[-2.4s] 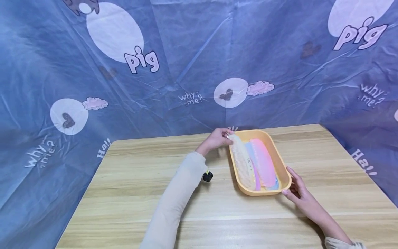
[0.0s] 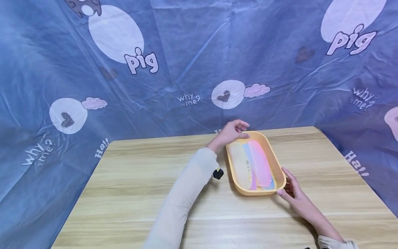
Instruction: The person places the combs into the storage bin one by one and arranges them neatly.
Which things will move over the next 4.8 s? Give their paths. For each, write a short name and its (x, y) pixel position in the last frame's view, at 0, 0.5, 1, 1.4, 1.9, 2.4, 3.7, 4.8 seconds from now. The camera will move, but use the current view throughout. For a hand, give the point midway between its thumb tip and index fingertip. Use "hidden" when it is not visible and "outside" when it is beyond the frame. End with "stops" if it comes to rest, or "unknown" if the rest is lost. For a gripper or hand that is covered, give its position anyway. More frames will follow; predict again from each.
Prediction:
left hand: (255, 132) (266, 134) (269, 139) (269, 143) (270, 150) (269, 155) (271, 160) (264, 170)

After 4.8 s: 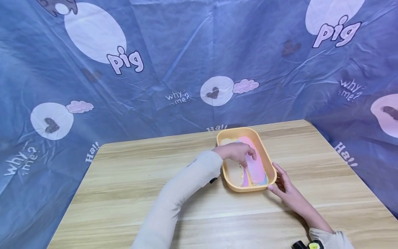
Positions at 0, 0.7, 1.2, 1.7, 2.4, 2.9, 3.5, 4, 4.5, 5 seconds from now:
left hand: (255, 166) (256, 165) (253, 160) (251, 157) (251, 154) (251, 152) (251, 153) (252, 153) (250, 153) (247, 159)

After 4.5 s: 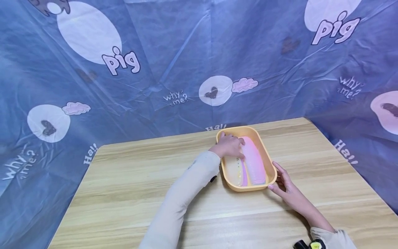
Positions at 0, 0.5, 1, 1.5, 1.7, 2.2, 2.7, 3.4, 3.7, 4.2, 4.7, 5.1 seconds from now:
left hand: (250, 153) (247, 159) (248, 168) (247, 169) (246, 170) (248, 171) (250, 170) (249, 173) (248, 173) (250, 174) (250, 171) (252, 166)

